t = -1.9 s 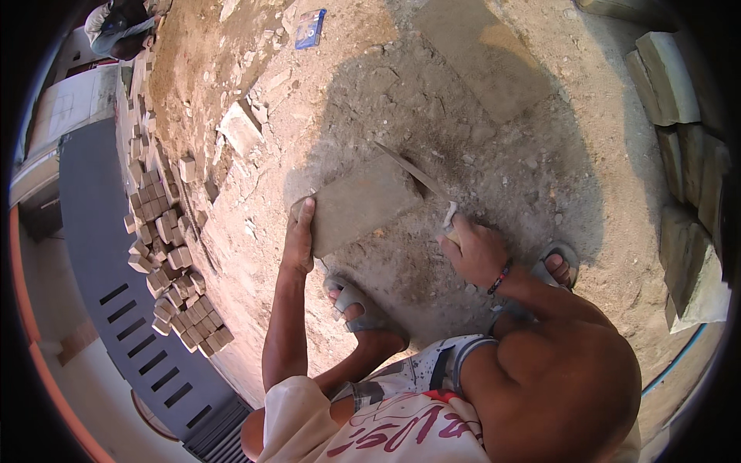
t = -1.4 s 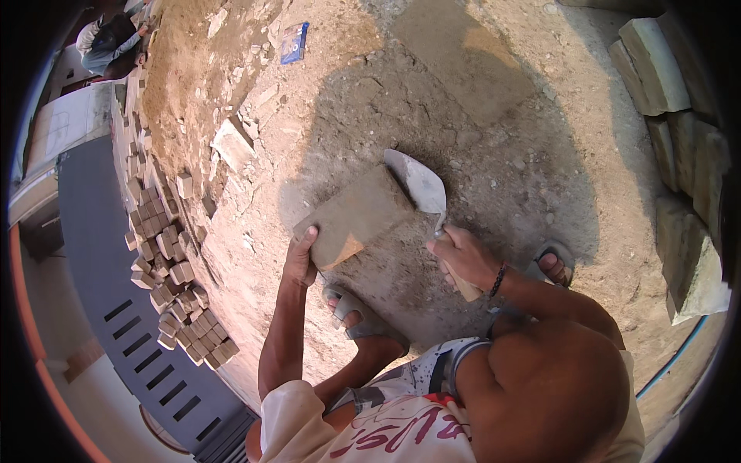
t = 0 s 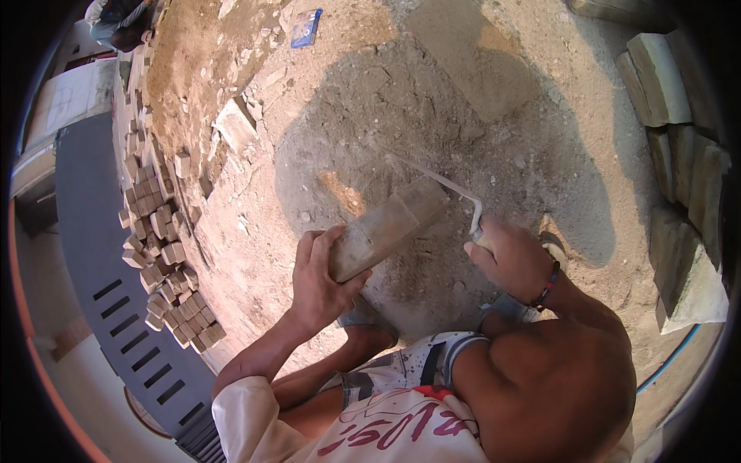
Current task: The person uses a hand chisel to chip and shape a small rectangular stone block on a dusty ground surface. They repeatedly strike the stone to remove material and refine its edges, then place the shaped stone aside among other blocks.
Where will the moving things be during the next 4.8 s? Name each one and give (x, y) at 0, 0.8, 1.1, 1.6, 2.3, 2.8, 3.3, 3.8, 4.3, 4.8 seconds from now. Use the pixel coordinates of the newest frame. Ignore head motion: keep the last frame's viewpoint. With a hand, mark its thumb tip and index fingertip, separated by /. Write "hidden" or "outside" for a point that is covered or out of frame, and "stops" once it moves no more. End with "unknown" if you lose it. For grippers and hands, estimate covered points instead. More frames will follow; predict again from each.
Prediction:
rectangular stone block: (388, 229) (395, 231) (391, 224) (357, 222) (381, 191) (389, 185) (351, 181) (356, 147) outside hidden
metal trowel with wooden handle: (452, 186) (443, 221) (437, 221) (492, 149) (496, 124) (449, 139) (505, 79) (504, 153) (531, 205) (546, 203)
left hand: (361, 278)/(337, 227) (390, 257)/(372, 217) (389, 257)/(364, 218) (332, 212)/(355, 195) (348, 183)/(386, 171) (344, 170)/(382, 155) (360, 169)/(396, 163) (318, 149)/(353, 125) unknown
right hand: (471, 248)/(486, 236) (449, 276)/(456, 261) (446, 272)/(455, 255) (490, 228)/(493, 211) (492, 199)/(497, 175) (483, 197)/(495, 181) (507, 157)/(511, 139) (490, 227)/(496, 213) (511, 258)/(516, 251) (524, 258)/(527, 254)

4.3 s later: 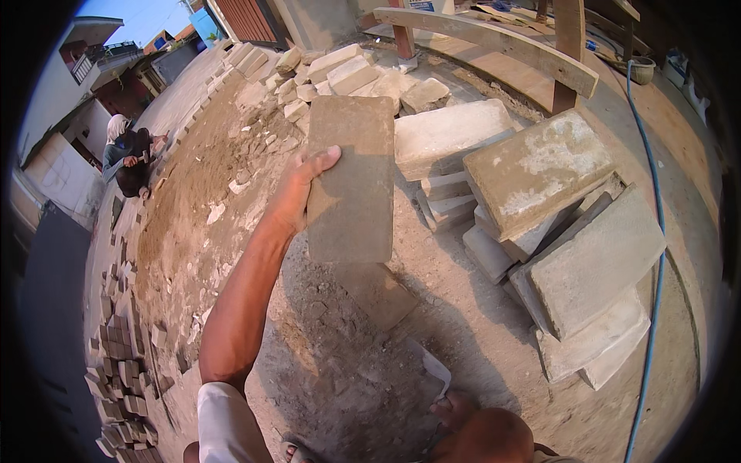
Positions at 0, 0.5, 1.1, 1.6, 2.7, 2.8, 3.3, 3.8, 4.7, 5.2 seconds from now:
rectangular stone block: (351, 179) (464, 113) (457, 108) (457, 108) hidden hidden hidden hidden hidden hidden
rectangular stone block: (377, 293) (377, 293) (378, 293) (367, 349) (292, 376) (298, 374) (299, 373) (292, 385) (296, 396) (289, 396)
metal trowel with wooden handle: (438, 370) (448, 365) (456, 346) (431, 337) (314, 357) (305, 372) (334, 339) (295, 375) (327, 362) (331, 344)
left hand: (337, 148)/(340, 144) (450, 97)/(431, 76) (367, 248)/(352, 254) (361, 366)/(331, 315) (300, 402)/(266, 386) (303, 398)/(269, 382) (301, 400)/(266, 385) (297, 410)/(264, 397) (287, 424)/(268, 405) (279, 412)/(261, 395)
right hand: (431, 409)/(438, 405) (441, 406)/(444, 403) (447, 390)/(450, 383) (427, 383)/(431, 369) (341, 385)/(348, 374) (346, 385)/(353, 375) (350, 382)/(357, 370) (341, 393)/(346, 384) (342, 390)/(349, 382) (347, 386)/(354, 377)

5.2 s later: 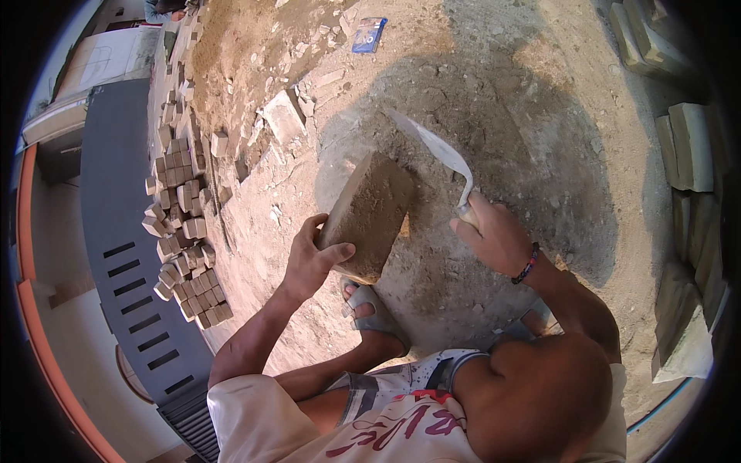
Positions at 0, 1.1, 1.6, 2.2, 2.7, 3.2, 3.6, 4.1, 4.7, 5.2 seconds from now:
rectangular stone block: (368, 216) (358, 208) (358, 204) (359, 202) (365, 197) (364, 195) (382, 208) (388, 208) (380, 212) (376, 194)
metal trowel with wooden handle: (448, 156) (411, 156) (365, 230) (411, 198) (380, 209) (377, 214) (430, 170) (401, 228) (436, 187) (396, 222)
left hand: (352, 247)/(331, 215) (299, 224)/(315, 216) (300, 218)/(318, 213) (300, 208)/(319, 207) (306, 203)/(323, 202) (306, 203)/(323, 199) (335, 217)/(343, 200) (356, 233)/(358, 213) (334, 216)/(341, 199) (321, 204)/(333, 192)
right hand: (455, 227)/(466, 214) (422, 214)/(433, 203) (419, 265)/(429, 245) (444, 252)/(456, 239) (419, 250)/(427, 232) (425, 235)/(433, 220) (440, 222)/(451, 212) (454, 248)/(462, 231) (471, 229)/(479, 215) (436, 249)/(442, 234)

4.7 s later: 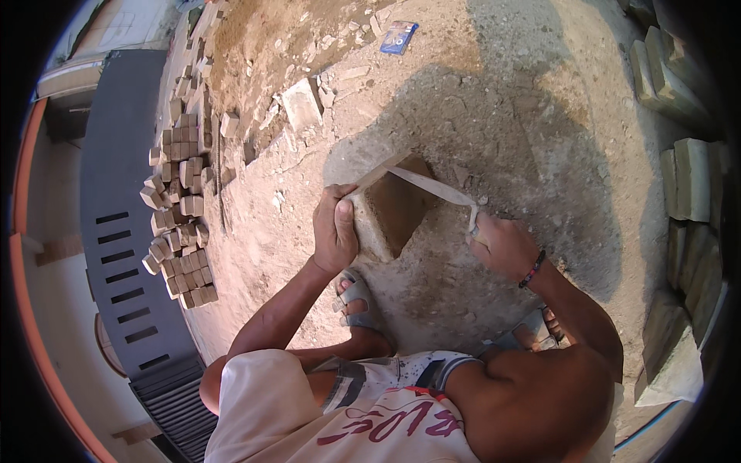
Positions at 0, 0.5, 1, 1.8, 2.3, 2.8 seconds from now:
rectangular stone block: (391, 206) (389, 189) (371, 192) (378, 186) (375, 187) (371, 190)
metal trowel with wooden handle: (446, 192) (405, 218) (412, 184) (391, 212) (442, 177) (414, 176)
left hand: (346, 203)/(353, 188) (334, 190)/(345, 181) (314, 178)/(324, 164) (315, 182)/(326, 177) (317, 170)/(325, 176) (318, 179)/(329, 187)
right hand: (475, 237)/(484, 224) (441, 251)/(448, 237) (433, 243)/(445, 231) (429, 251)/(442, 240) (433, 232)/(444, 224) (420, 228)/(429, 223)

